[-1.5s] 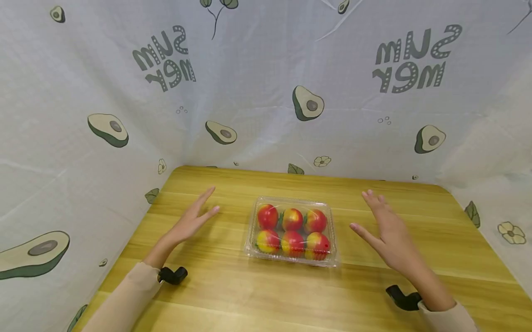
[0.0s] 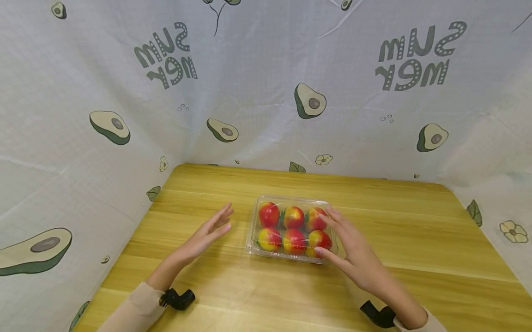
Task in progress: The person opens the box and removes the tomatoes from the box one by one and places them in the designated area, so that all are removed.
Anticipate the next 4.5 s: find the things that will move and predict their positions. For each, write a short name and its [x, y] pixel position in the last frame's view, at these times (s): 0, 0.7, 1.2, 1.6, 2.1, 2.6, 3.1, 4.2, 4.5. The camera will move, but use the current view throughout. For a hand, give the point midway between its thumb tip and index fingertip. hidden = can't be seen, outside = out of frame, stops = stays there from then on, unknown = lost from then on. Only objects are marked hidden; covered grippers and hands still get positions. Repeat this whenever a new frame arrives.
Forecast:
left hand: [238, 215] [244, 224] [247, 228] [249, 231] [252, 235] [255, 238] [256, 241] [260, 247] [260, 249]
right hand: [329, 234] [311, 241] [297, 243] [286, 246] [279, 244] [277, 244] stops

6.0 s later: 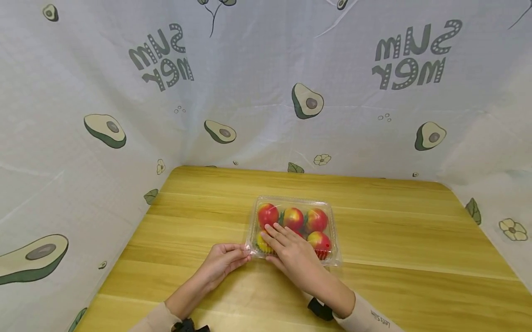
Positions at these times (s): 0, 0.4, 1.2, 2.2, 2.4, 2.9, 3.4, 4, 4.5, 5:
clear plastic box lid: [293, 227] [293, 227] [294, 227] [295, 224] [294, 222] [295, 217] [295, 210] [295, 203] [295, 198] [295, 192]
right hand: [272, 249] [272, 249] [274, 248] [281, 245] [285, 244] [294, 237] [309, 232] [326, 221] [338, 211] [350, 205]

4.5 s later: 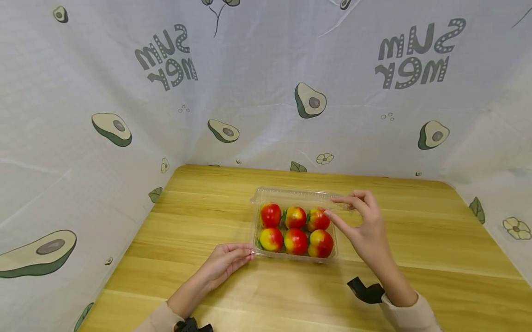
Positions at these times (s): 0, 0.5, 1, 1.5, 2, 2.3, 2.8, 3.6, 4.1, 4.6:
clear plastic box lid: [298, 196] [297, 190] [298, 186] [298, 183] [298, 181] [299, 179] [299, 176] [298, 172] stops
right hand: [341, 209] [353, 203] [356, 192] [356, 178] [356, 171] [357, 165] [354, 158] [349, 149] [346, 145] [344, 145]

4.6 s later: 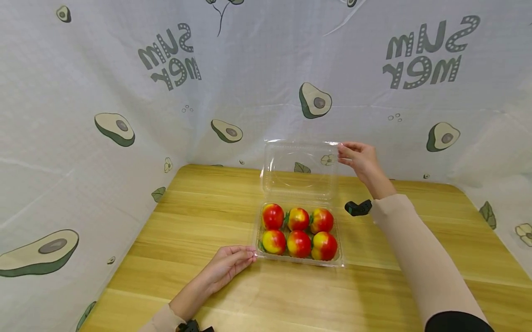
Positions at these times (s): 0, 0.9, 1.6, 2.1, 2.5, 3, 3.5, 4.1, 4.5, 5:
clear plastic box lid: [301, 171] [300, 172] [299, 179] [298, 183] [298, 185] stops
right hand: [350, 146] [346, 157] [344, 167] [342, 176] [343, 179] [342, 180] [342, 182] [342, 183] [342, 183] [349, 182]

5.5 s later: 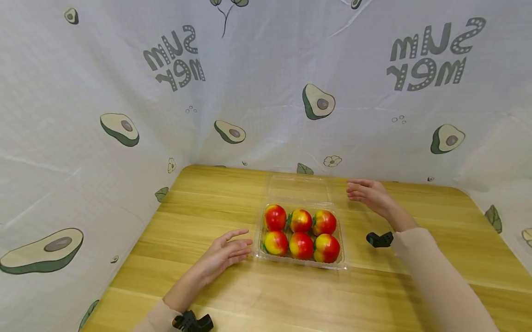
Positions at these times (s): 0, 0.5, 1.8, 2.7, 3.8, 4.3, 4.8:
left hand: [256, 239] [252, 227] [257, 210] [268, 214] [271, 216] stops
right hand: [360, 184] [366, 189] [367, 206] [354, 217] [344, 230] [343, 233] [339, 236]

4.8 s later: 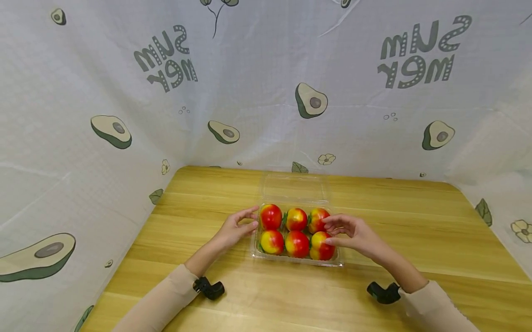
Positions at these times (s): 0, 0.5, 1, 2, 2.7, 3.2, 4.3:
red and yellow tomato: [322, 246] [322, 246] [322, 246] [322, 245] [323, 245] [324, 243] [330, 233]
right hand: [335, 234] [333, 237] [332, 242] [331, 247] [331, 246] [332, 244] [344, 232]

